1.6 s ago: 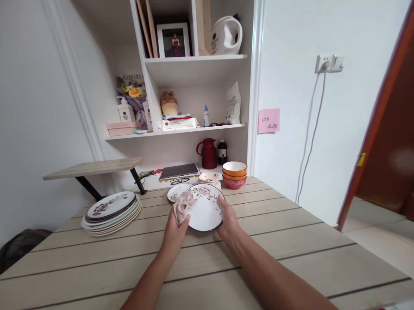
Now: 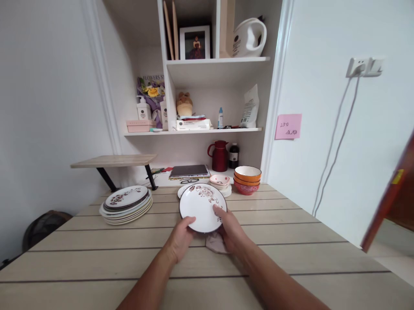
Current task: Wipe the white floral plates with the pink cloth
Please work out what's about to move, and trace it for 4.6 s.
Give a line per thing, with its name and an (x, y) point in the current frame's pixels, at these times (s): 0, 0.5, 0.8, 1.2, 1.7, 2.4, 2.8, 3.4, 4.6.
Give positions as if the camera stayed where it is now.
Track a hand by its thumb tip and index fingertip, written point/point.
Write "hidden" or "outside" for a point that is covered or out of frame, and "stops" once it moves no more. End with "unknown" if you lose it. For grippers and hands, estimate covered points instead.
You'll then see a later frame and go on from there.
white floral plate with dark rim: (203, 208) (193, 205) (168, 204) (167, 202) (207, 222) (205, 223) (205, 221) (207, 222) (202, 218)
pink cloth: (217, 242) (217, 242) (217, 242) (218, 215) (219, 205) (202, 218) (210, 213) (212, 208) (215, 230)
left hand: (197, 217)/(199, 204) (185, 208)/(187, 202) (167, 210)/(161, 202) (167, 210)/(160, 201) (200, 220)/(202, 214) (200, 216)/(206, 214) (198, 216)/(204, 212) (199, 214)/(205, 212) (194, 211)/(202, 209)
right hand: (212, 206)/(210, 203) (210, 205)/(209, 201) (219, 243)/(207, 220) (221, 215)/(214, 197) (221, 204)/(219, 191) (213, 223)/(202, 212) (218, 218)/(210, 213) (211, 213)/(205, 207) (208, 225)/(210, 225)

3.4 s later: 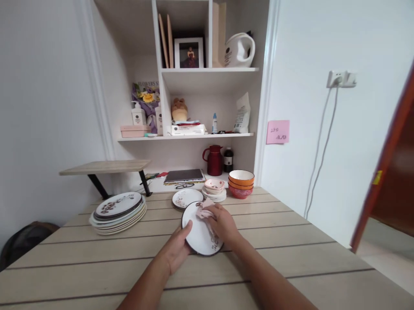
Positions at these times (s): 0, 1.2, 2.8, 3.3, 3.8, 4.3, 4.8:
pink cloth: (207, 214) (211, 236) (206, 232) (202, 245) (222, 252) (210, 237) (198, 251)
left hand: (194, 220)/(201, 218) (189, 217)/(198, 215) (190, 216)/(199, 214) (187, 215)/(201, 214) (186, 215)/(199, 214) (189, 217)/(203, 218) (190, 217)/(203, 219)
right hand: (206, 219)/(201, 212) (204, 232)/(205, 232) (206, 230)/(204, 203) (197, 231)/(189, 228) (213, 239)/(204, 239) (205, 220)/(199, 218) (193, 237)/(187, 237)

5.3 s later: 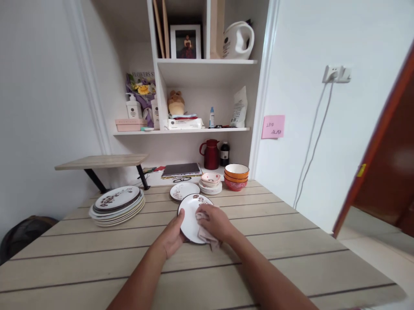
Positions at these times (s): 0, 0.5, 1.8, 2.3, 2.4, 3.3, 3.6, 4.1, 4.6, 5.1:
pink cloth: (206, 232) (197, 213) (187, 225) (196, 213) (192, 220) (184, 225) (191, 210) (189, 224) (201, 206) (189, 215)
right hand: (201, 222)/(196, 217) (195, 203)/(192, 201) (193, 229)/(186, 221) (196, 217)/(192, 209) (194, 224)/(190, 218) (187, 230)/(180, 224) (191, 220)/(188, 208) (192, 230)/(190, 227) (203, 210)/(197, 203) (195, 217)/(188, 212)

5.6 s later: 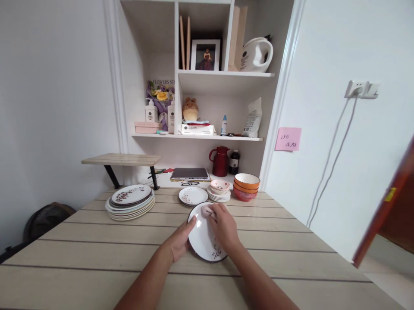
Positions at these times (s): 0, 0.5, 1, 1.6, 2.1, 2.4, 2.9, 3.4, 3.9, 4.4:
white floral plate with dark rim: (209, 232) (211, 234) (204, 225) (207, 229) (205, 227) (209, 232) (210, 233) (211, 236) stops
pink cloth: (210, 212) (199, 215) (211, 218) (198, 219) (199, 229) (200, 221) (199, 226) (207, 215) (200, 225) (208, 216)
left hand: (198, 217)/(207, 220) (205, 230)/(205, 223) (196, 217)/(201, 215) (195, 214)/(204, 215) (193, 213)/(203, 214) (196, 215)/(205, 217) (198, 216)/(206, 219) (201, 219)/(208, 224) stops
right hand: (213, 217)/(208, 212) (204, 223)/(194, 218) (216, 221)/(210, 217) (205, 222)/(198, 220) (206, 234)/(201, 232) (206, 223)/(199, 220) (205, 230)/(200, 227) (211, 219)/(207, 216) (204, 229)/(199, 226) (211, 221)/(209, 220)

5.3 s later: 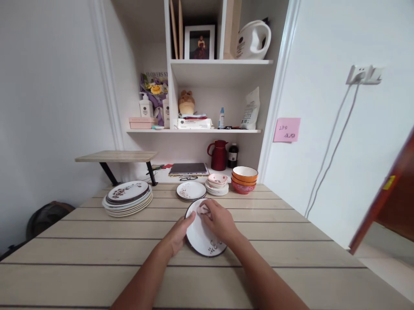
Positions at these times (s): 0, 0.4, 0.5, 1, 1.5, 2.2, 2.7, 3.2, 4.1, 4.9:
white floral plate with dark rim: (206, 227) (197, 215) (197, 215) (204, 223) (204, 223) (205, 226) stops
pink cloth: (204, 209) (200, 214) (206, 213) (198, 214) (197, 224) (208, 232) (212, 222) (198, 220) (203, 216) (217, 233)
left hand: (197, 212)/(203, 216) (192, 209)/(196, 208) (190, 208)/(194, 207) (194, 209)/(202, 212) (193, 208)/(202, 211) (192, 207)/(203, 211) (194, 208)/(204, 214) stops
right hand: (205, 215)/(202, 210) (205, 219)/(201, 217) (209, 218)/(206, 217) (203, 218)/(197, 216) (199, 229)/(197, 227) (202, 229)/(204, 228) (207, 213)/(206, 209) (196, 221)/(195, 220) (202, 217)/(202, 217) (207, 213)/(206, 209)

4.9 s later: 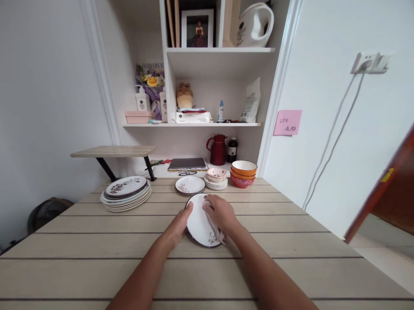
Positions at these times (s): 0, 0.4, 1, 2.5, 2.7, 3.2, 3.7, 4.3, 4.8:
pink cloth: (215, 226) (209, 244) (220, 247) (211, 248) (212, 243) (212, 252) (216, 250) (218, 243) (216, 248)
right hand: (206, 207)/(204, 203) (193, 224)/(190, 222) (198, 223)/(200, 223) (195, 221)/(193, 222) (198, 214)/(195, 216) (192, 223)/(190, 225) (196, 219)/(195, 221) (205, 213)/(202, 213) (210, 202)/(207, 203)

